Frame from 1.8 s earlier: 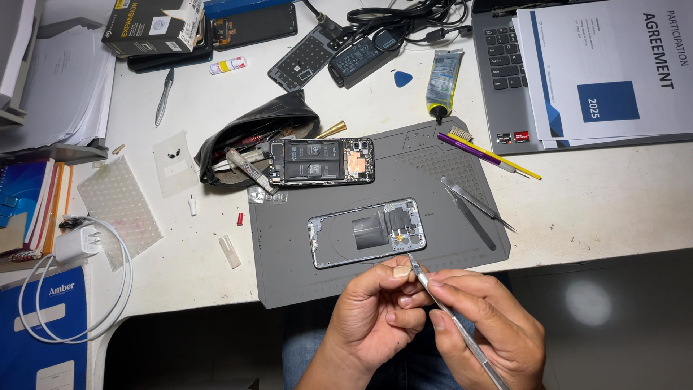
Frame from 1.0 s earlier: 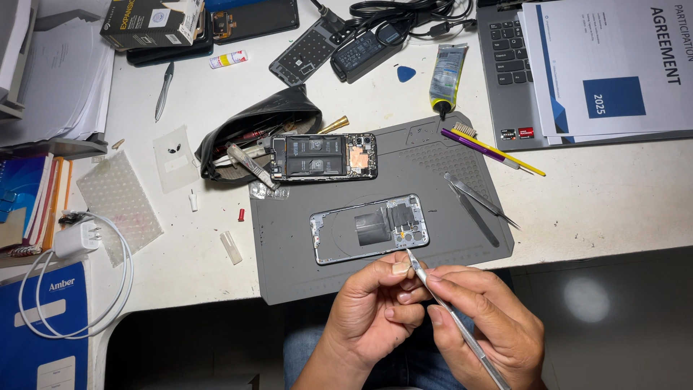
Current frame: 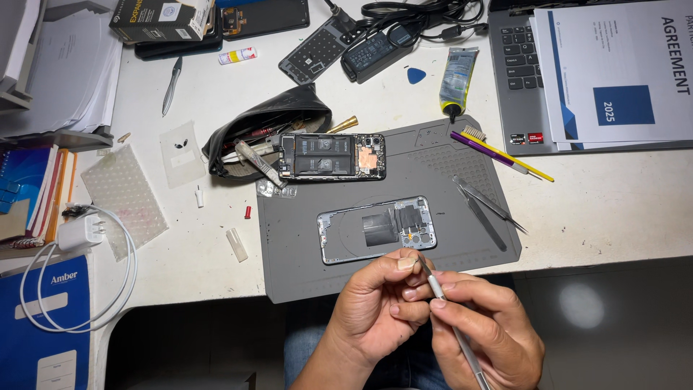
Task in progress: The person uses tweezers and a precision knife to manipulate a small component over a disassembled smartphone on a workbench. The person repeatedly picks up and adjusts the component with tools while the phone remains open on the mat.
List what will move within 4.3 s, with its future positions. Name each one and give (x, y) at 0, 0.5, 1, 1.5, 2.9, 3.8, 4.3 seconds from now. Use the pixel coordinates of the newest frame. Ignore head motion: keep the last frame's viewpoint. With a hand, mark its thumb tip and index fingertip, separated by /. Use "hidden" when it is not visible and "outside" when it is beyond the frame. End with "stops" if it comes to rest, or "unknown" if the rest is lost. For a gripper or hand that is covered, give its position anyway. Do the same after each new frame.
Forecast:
left hand: (413, 269)/(397, 279) (412, 272)/(403, 275) (412, 271)/(410, 275) (413, 269)/(413, 276) (415, 271)/(417, 274) (417, 273)/(419, 274) (418, 275)/(411, 276)

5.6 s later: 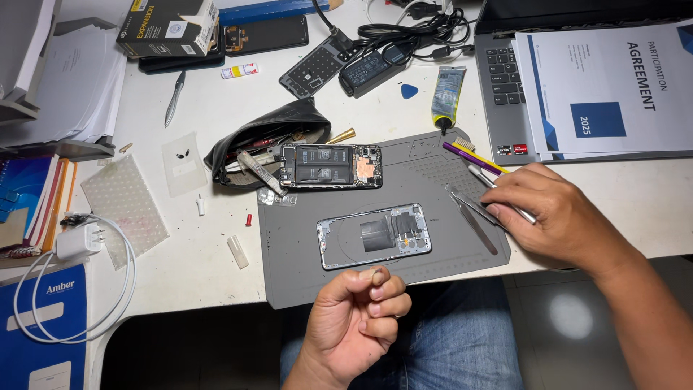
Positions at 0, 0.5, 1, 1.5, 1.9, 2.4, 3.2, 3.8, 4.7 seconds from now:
silver precision knife: (500, 193) (480, 204) stops
straight metal tweezers: (478, 230) (470, 224) (464, 232) (486, 286) (464, 287) (453, 272) (450, 275) (452, 275) (464, 269)
tiny phone component: (379, 272) (385, 272) (396, 279) (397, 273) (395, 269) (406, 282) (405, 287) (408, 288) (399, 282)
left hand: (374, 282)/(367, 287) (381, 282)/(378, 284) (392, 287)/(383, 294) (394, 282)/(393, 286) (389, 278)/(386, 282) (397, 291)/(394, 295) (399, 296)/(393, 296) (402, 295)/(398, 295) (396, 285)/(386, 292)
right hand: (491, 207)/(483, 203) (460, 223)/(469, 214) (473, 226)/(472, 217) (503, 283)/(486, 266) (501, 308)/(454, 257) (454, 281)/(450, 262) (446, 280)/(449, 270) (446, 278)/(449, 272) (457, 275)/(458, 264)

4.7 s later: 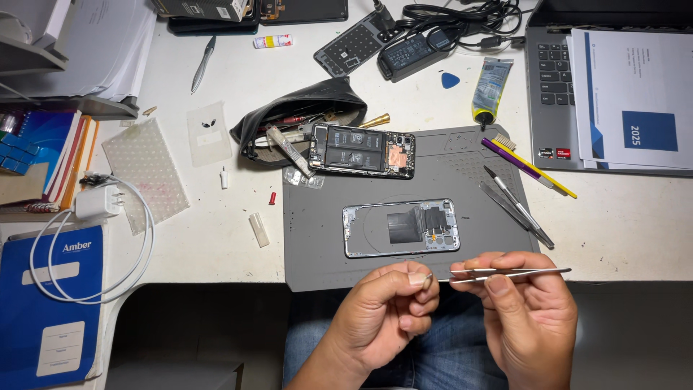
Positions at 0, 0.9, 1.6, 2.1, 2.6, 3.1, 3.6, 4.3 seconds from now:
straight metal tweezers: (509, 274) (514, 273) (513, 239) (509, 234) stops
tiny phone component: (430, 278) (463, 284) (458, 292) (462, 297) (471, 303) stops
left hand: (426, 282)/(415, 288) (457, 284)/(455, 290) (454, 293)/(451, 299) (457, 296)/(456, 306) (465, 303)/(465, 313) (464, 302)/(463, 312) (456, 295)/(460, 309) (462, 304)/(466, 302)
right hand: (493, 278)/(495, 267) (488, 284)/(495, 265) (512, 239)/(515, 228) (489, 298)/(480, 289) (484, 299)/(477, 302) (485, 300)/(477, 307) (485, 302)/(477, 312) (483, 306)/(480, 311)

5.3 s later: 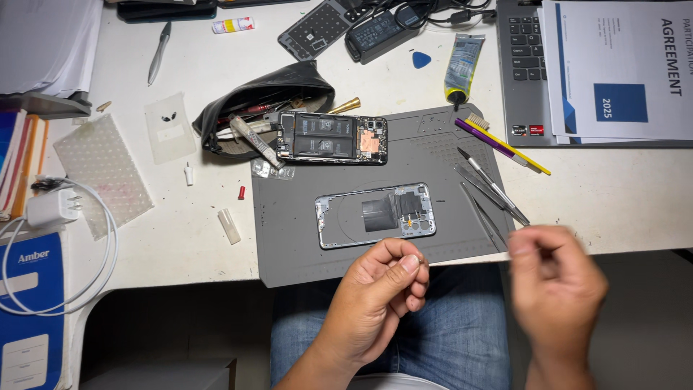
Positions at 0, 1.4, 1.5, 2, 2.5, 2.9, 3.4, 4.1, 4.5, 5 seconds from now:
silver precision knife: (493, 185) (472, 263) (468, 267) (470, 253) (467, 258) (466, 262) (457, 293) stops
tiny phone component: (423, 262) (434, 278) (434, 279) (434, 270) (430, 269) (430, 269) (425, 266) stops
left hand: (419, 260)/(417, 262) (428, 283)/(426, 268) (428, 285)/(427, 271) (424, 276)/(426, 268) (423, 280)/(426, 282) (429, 275)/(426, 276) (420, 269)/(417, 266) stops
right hand: (521, 239)/(516, 243) (445, 270)/(436, 277) (441, 272)/(437, 283) (448, 260)/(447, 276) (441, 267)/(439, 278) (439, 265)/(436, 277) (452, 288)/(449, 261) (451, 290)/(443, 270) stops

